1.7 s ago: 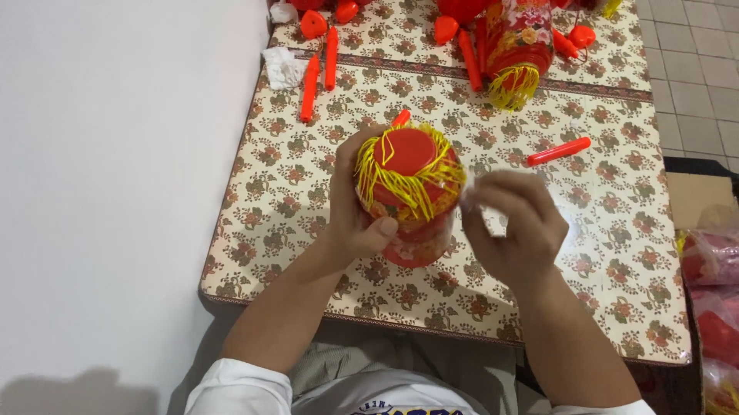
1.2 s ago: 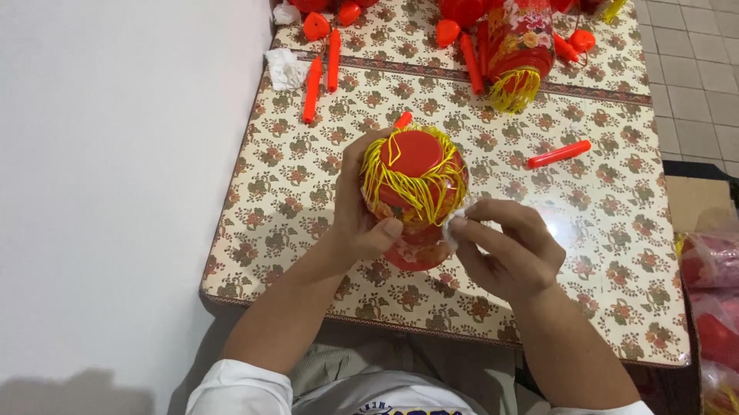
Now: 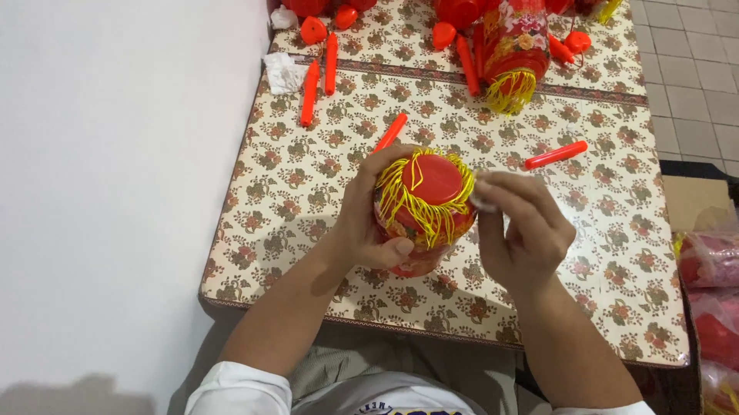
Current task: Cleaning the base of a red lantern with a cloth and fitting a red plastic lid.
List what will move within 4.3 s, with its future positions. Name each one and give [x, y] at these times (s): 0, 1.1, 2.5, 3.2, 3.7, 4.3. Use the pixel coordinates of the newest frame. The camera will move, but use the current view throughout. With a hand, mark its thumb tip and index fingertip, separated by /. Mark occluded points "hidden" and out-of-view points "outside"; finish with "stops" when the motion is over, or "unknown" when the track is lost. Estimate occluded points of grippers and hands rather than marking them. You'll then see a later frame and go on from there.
red lantern with yellow fringe and orange handle: [423, 210] [422, 203] [421, 185] [409, 195] [432, 197] [422, 195]
crumpled white cleaning cloth: [480, 194] [457, 222] [447, 219] [457, 211] [492, 184] [479, 192]
left hand: [420, 247]/[411, 149] [417, 241]/[405, 141] [435, 225]/[397, 139] [379, 210]/[376, 127] [454, 246]/[413, 159] [363, 172]/[395, 141]
right hand: [492, 195]/[474, 194] [472, 222]/[463, 228] [455, 215]/[451, 222] [466, 205]/[463, 203] [499, 189]/[491, 167] [420, 239]/[486, 155]

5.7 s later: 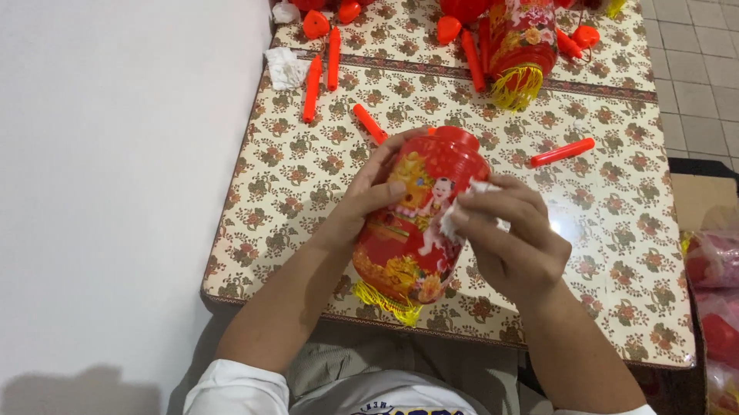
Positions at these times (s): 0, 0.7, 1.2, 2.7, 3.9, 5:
red lantern with yellow fringe and orange handle: [418, 219] [420, 215] [417, 216] [427, 199] [425, 212] [422, 219]
crumpled white cleaning cloth: [461, 211] [448, 226] [444, 244] [475, 200] [479, 194] [470, 191]
left hand: [401, 193]/[418, 137] [410, 192]/[404, 140] [402, 191]/[396, 136] [452, 238]/[403, 177] [435, 239]/[402, 156] [429, 214]/[432, 144]
right hand: [458, 219]/[446, 223] [451, 228]/[442, 231] [448, 239]/[441, 240] [495, 191]/[476, 188] [494, 193]/[478, 179] [484, 191]/[476, 185]

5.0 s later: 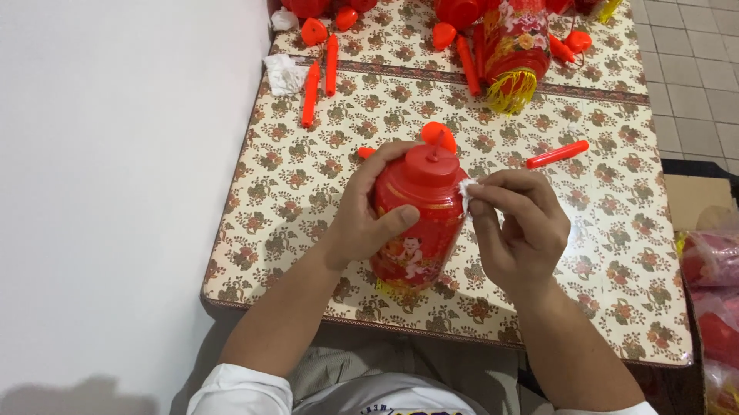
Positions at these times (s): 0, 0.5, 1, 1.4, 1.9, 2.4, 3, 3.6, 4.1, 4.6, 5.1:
left hand: [425, 214]/[427, 146] [424, 219]/[424, 148] [422, 212]/[422, 140] [421, 214]/[425, 147] [421, 224]/[432, 158] [421, 221]/[433, 160] [429, 237]/[425, 161] [400, 185]/[413, 142] [408, 211]/[417, 145] [418, 219]/[429, 150] [425, 221]/[434, 161]
right hand: [478, 191]/[471, 186] [474, 195]/[468, 184] [477, 189]/[463, 179] [468, 202]/[468, 190] [473, 200]/[467, 195] [480, 197]/[467, 193] [476, 206]/[471, 190] [473, 192]/[474, 181] [481, 197]/[478, 183] [476, 202]/[475, 188] [477, 203]/[467, 196]

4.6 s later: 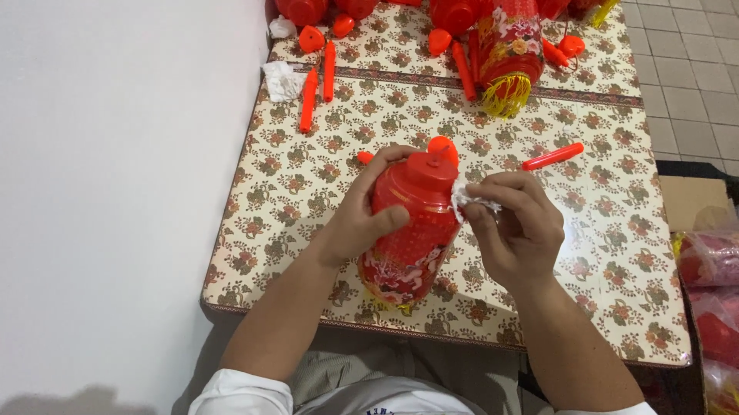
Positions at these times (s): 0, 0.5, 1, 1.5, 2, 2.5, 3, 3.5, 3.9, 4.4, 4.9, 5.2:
crumpled white cleaning cloth: [464, 197] [460, 208] [462, 212] [465, 205] [462, 201] [454, 213] [469, 198] [467, 193] [462, 199] stops
left hand: [415, 221]/[426, 155] [423, 224]/[431, 165] [427, 243]/[432, 171] [428, 237]/[429, 165] [423, 221]/[429, 160] [430, 235]/[433, 166] [424, 231]/[431, 164] [422, 227]/[429, 163] [427, 229]/[432, 167] [418, 224]/[427, 159] [417, 220]/[426, 161] [412, 214]/[421, 155]
right hand: [473, 205]/[472, 191] [473, 206]/[464, 199] [477, 205]/[462, 201] [477, 196]/[465, 194] [476, 195]/[466, 190] [455, 220]/[467, 212] [465, 195]/[473, 190] [464, 193]/[469, 184] [468, 197]/[466, 191] [477, 204]/[462, 190] [476, 201]/[467, 193] [477, 196]/[463, 188]

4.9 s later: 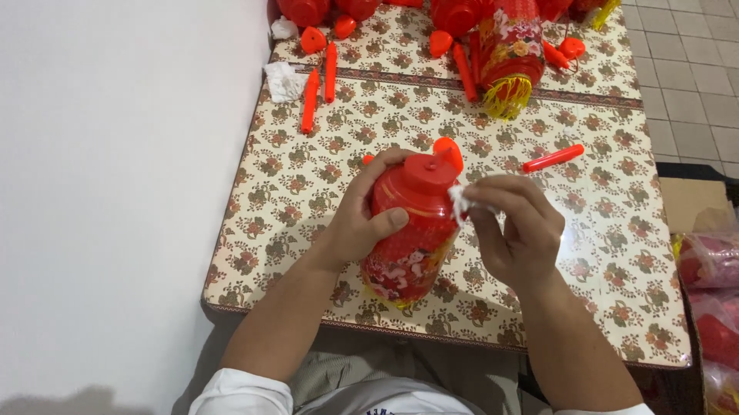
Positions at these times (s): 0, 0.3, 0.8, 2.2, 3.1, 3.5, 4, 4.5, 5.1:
red lantern with yellow fringe and orange handle: [410, 229] [411, 228] [416, 217] [419, 222] [418, 220] [415, 218] [417, 215] [416, 205] [423, 209]
crumpled white cleaning cloth: [460, 199] [463, 199] [475, 195] [468, 197] [471, 189] [462, 202] [467, 185] [464, 187] [473, 197]
left hand: [419, 220]/[427, 161] [413, 215]/[423, 155] [411, 216]/[411, 147] [418, 216]/[424, 154] [424, 221]/[425, 155] [420, 214]/[422, 152] [419, 214]/[419, 149] [428, 224]/[410, 148] [436, 246]/[423, 161]
right hand: [477, 202]/[468, 194] [478, 196]/[464, 188] [483, 196]/[467, 174] [493, 191]/[466, 191] [486, 180]/[469, 179] [467, 202]/[458, 196] [478, 189]/[467, 187] [478, 186]/[462, 185] [482, 189]/[471, 188]

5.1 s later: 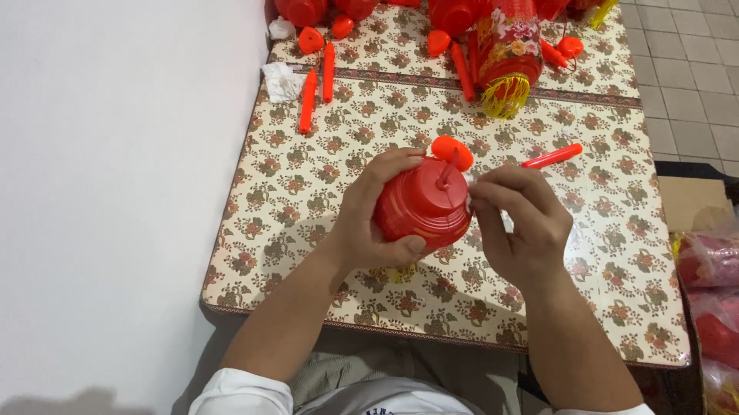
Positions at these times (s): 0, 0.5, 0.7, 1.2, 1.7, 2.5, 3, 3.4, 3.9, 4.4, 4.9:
red lantern with yellow fringe and orange handle: [420, 209] [422, 223] [416, 219] [423, 228] [421, 222] [416, 215] [417, 216] [416, 211] [419, 197] [422, 191] [420, 189]
crumpled white cleaning cloth: [470, 196] [469, 183] [468, 211] [469, 181] [470, 175] [459, 200] [469, 196] [464, 199] [454, 196] [448, 213] [455, 218]
left hand: [433, 245]/[419, 160] [429, 253]/[433, 169] [428, 241]/[427, 161] [433, 264]/[440, 171] [431, 241]/[440, 163] [422, 229]/[421, 155] [423, 235]/[425, 159] [427, 233]/[424, 154] [437, 225]/[417, 148] [448, 239]/[415, 157] [450, 228]/[418, 172]
right hand: [479, 188]/[468, 187] [480, 183]/[470, 190] [481, 196]/[471, 204] [483, 180]/[471, 189] [484, 179]/[473, 179] [468, 197]/[464, 191] [475, 202]/[487, 192] [469, 203]/[475, 200] [469, 193]/[454, 194] [457, 214]/[457, 218] [458, 216]/[460, 218]

